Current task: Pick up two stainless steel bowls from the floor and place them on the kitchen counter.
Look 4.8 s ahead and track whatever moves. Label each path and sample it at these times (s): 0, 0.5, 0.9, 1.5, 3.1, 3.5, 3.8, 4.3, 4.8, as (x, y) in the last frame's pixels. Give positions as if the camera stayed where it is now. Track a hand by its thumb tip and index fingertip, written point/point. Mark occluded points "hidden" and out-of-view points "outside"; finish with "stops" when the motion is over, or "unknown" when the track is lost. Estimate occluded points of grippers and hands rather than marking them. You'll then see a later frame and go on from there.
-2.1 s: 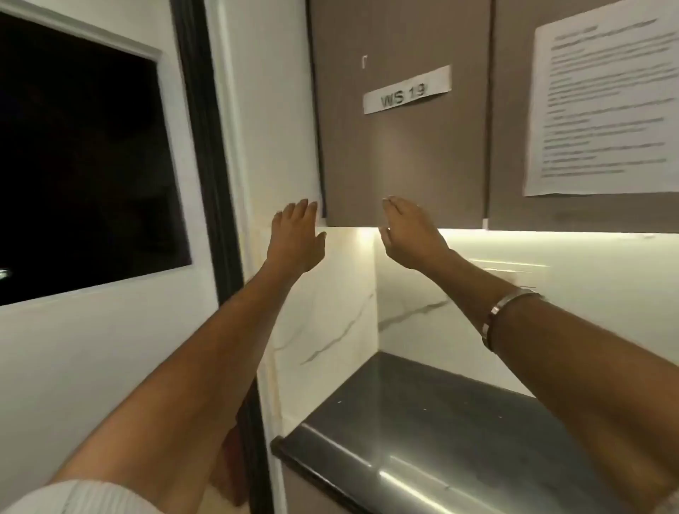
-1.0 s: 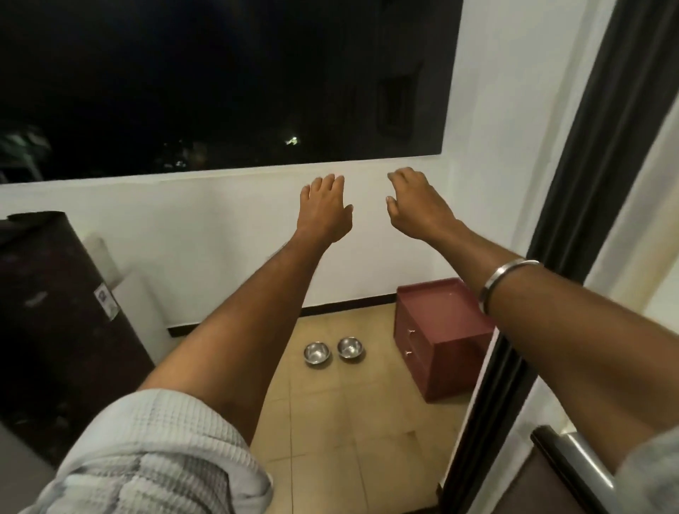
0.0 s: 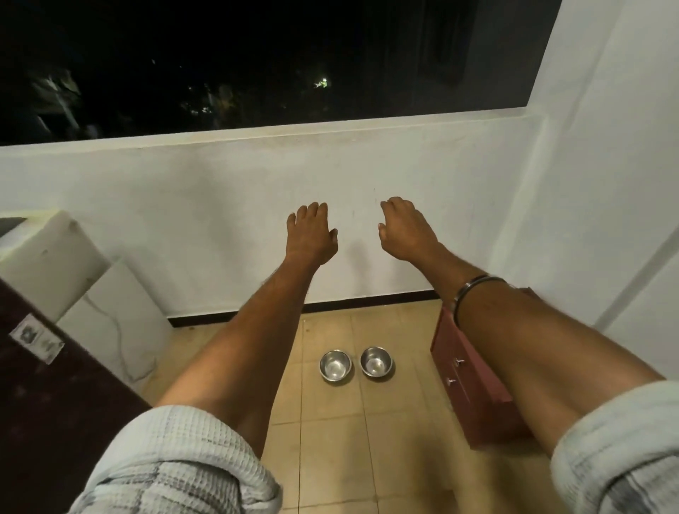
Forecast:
stainless steel bowl: (335, 366) (335, 366) (335, 366) (335, 366) (350, 322) (366, 280) (387, 251) (440, 225) (520, 269)
stainless steel bowl: (376, 362) (376, 362) (376, 362) (376, 362) (390, 320) (409, 282) (430, 240) (484, 233) (565, 303)
left hand: (333, 228)/(321, 204) (331, 236)/(322, 223) (341, 266)/(333, 261) (339, 337)/(334, 339) (346, 328)/(338, 326) (365, 284)/(353, 283) (381, 256)/(371, 251) (417, 231)/(412, 225) (478, 273)/(484, 268)
right hand: (384, 224)/(387, 211) (363, 231)/(367, 222) (363, 264)/(366, 258) (363, 335)/(367, 334) (393, 329)/(402, 329) unknown

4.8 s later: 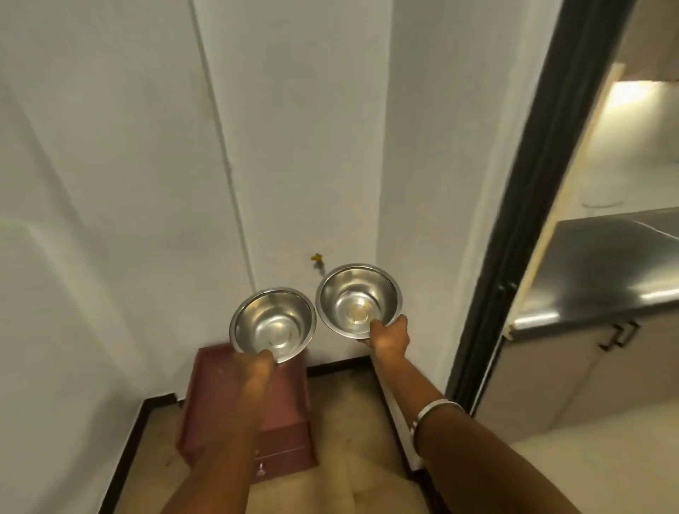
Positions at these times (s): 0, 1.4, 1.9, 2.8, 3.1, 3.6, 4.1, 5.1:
stainless steel bowl: (273, 324) outside outside outside outside outside (618, 219) (626, 217)
stainless steel bowl: (359, 301) outside outside outside outside outside (627, 231) (615, 234)
left hand: (273, 359)/(262, 353) outside/(649, 369) outside outside outside (626, 246)/(603, 244) (562, 266)/(537, 265) (549, 266)/(531, 275)
right hand: (371, 323)/(387, 317) outside outside outside outside outside (620, 253)/(622, 253) (610, 248)/(616, 252)

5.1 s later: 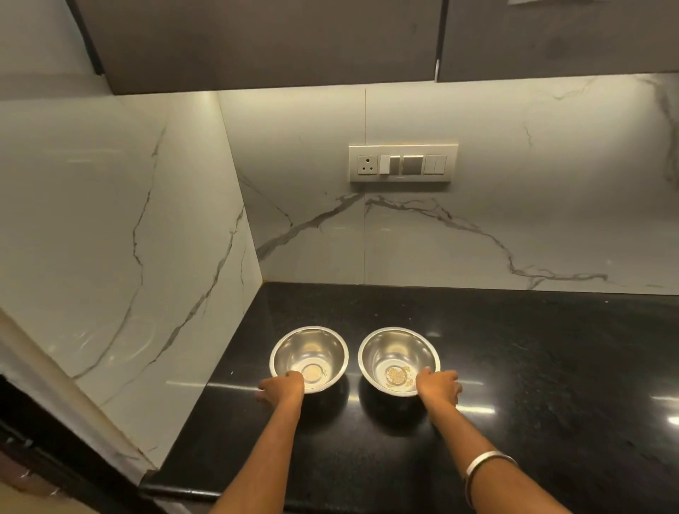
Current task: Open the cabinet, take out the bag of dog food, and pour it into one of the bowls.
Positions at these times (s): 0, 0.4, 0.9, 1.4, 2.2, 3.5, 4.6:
stainless steel bowl: (309, 359) (334, 375) (334, 375) hidden hidden hidden hidden
stainless steel bowl: (399, 361) (414, 365) (414, 365) hidden hidden hidden hidden
brown cabinet door with instruction sheet: (562, 37) (562, 37) (562, 37) (562, 37) outside hidden hidden
left hand: (293, 381)/(268, 387) (315, 293)/(298, 287) (388, 94)/(373, 65) outside outside (418, 60)/outside (488, 57)/(505, 8)
right hand: (428, 373)/(448, 380) (442, 281)/(450, 274) (480, 99)/(490, 75) outside outside/(566, 61) outside outside

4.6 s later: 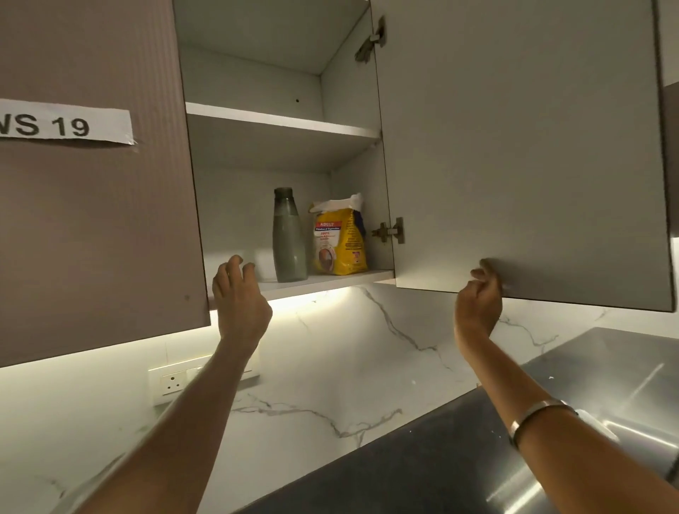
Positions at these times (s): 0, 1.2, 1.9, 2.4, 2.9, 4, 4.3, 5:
brown cabinet door with instruction sheet: (525, 143) (456, 185) stops
yellow dog food bag: (339, 237) (372, 230) (365, 231) (367, 230) (366, 219) (393, 221) (444, 268) (468, 427)
left hand: (245, 307)/(248, 280) (342, 248)/(331, 236) (347, 252)/(330, 242) (349, 254)/(332, 243) (352, 237)/(338, 231) (334, 250)/(346, 258) (320, 278)/(349, 283) (333, 413)/(318, 406)
right hand: (480, 287)/(480, 266) (351, 226)/(353, 222) (344, 219)/(345, 223) (349, 220)/(350, 222) (352, 205)/(354, 208) (391, 194)/(391, 210) (400, 238)/(394, 247) (380, 373)/(372, 354)

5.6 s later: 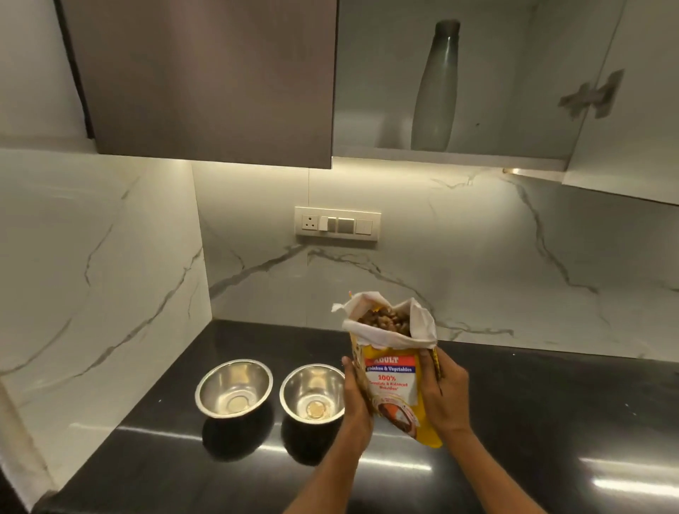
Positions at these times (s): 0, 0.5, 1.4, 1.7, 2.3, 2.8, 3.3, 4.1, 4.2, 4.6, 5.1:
yellow dog food bag: (393, 371) (386, 404) (382, 408) (382, 403) (382, 397) (381, 394) (383, 390) stops
left hand: (350, 357)/(377, 358) (349, 397)/(371, 395) (349, 403)/(370, 399) (348, 402)/(377, 397) (350, 401)/(381, 390) (349, 402)/(380, 389) (347, 401)/(382, 387) (354, 397)/(383, 385) stops
right hand: (422, 354)/(412, 350) (400, 381)/(395, 373) (371, 374)/(367, 376) (371, 371)/(367, 372) (365, 362)/(360, 364) (361, 361)/(357, 362) (361, 355)/(358, 359) (364, 355)/(361, 358) (364, 356)/(361, 359) (360, 359)/(357, 362) (359, 355)/(355, 357)

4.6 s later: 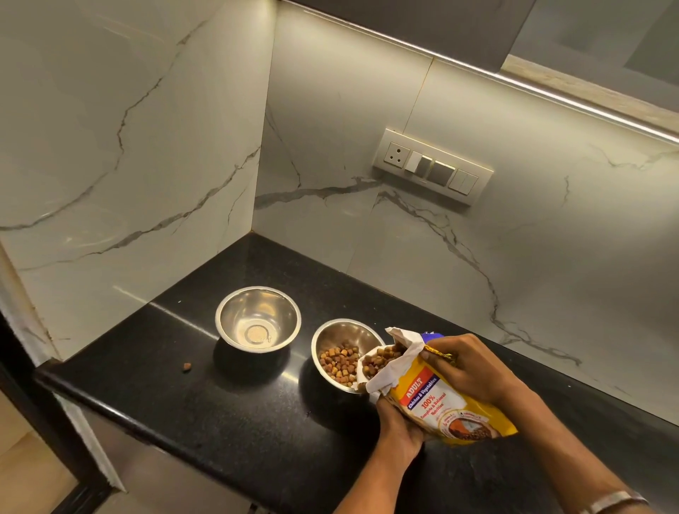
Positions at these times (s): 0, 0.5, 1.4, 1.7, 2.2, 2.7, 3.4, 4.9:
yellow dog food bag: (433, 392) (433, 388) (434, 382) (433, 383) (437, 382) (435, 379) (438, 368) (425, 371)
left hand: (388, 379)/(425, 378) (387, 378)/(423, 376) (384, 371)/(420, 370) (383, 370)/(421, 371) (390, 368)/(425, 372) (385, 368)/(420, 366) (383, 365)/(422, 367) (375, 367)/(415, 369)
right hand: (424, 354)/(413, 353) (423, 348)/(412, 344) (422, 342)/(412, 334) (423, 344)/(414, 337) (426, 342)/(417, 332) (423, 339)/(414, 332) (424, 319)/(417, 316) (410, 318)/(403, 316)

